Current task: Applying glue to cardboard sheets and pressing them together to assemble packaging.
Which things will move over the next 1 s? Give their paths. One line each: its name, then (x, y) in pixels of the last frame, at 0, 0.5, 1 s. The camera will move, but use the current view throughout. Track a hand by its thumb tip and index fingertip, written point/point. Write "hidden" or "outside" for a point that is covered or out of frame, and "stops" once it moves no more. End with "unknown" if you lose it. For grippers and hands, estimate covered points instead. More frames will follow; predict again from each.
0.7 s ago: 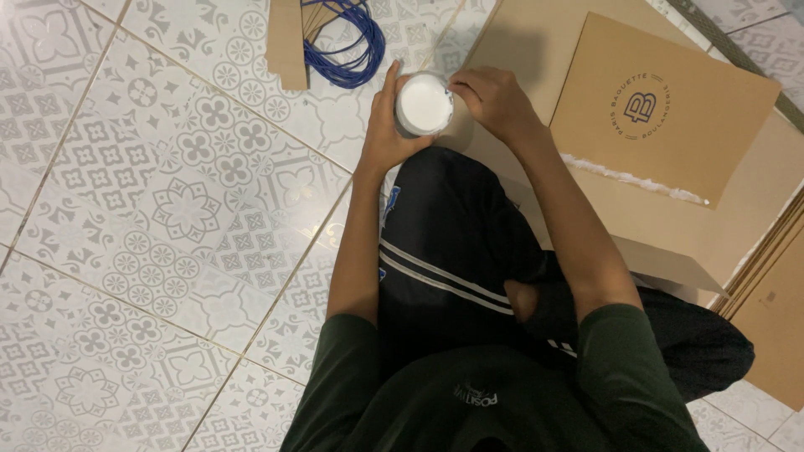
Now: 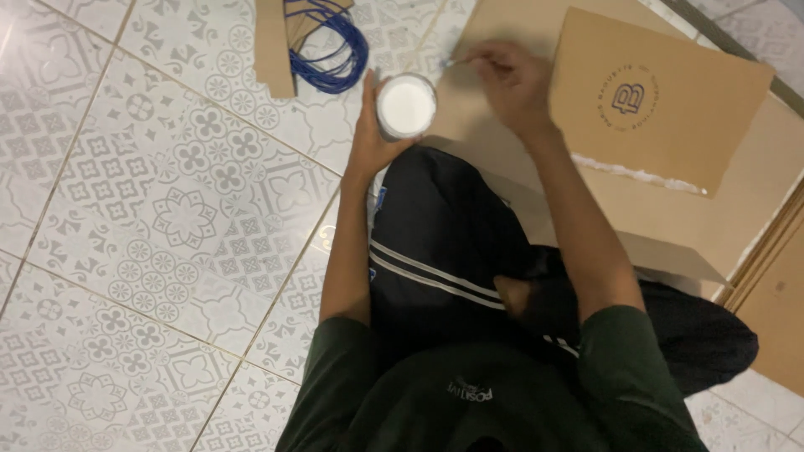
small glue brush: (460, 60) outside (735, 188)
left hand: (423, 139)/(371, 72) (509, 136)/(563, 42) (568, 176)/(609, 116)
right hand: (481, 65)/(479, 51) outside (750, 187)/(758, 185)

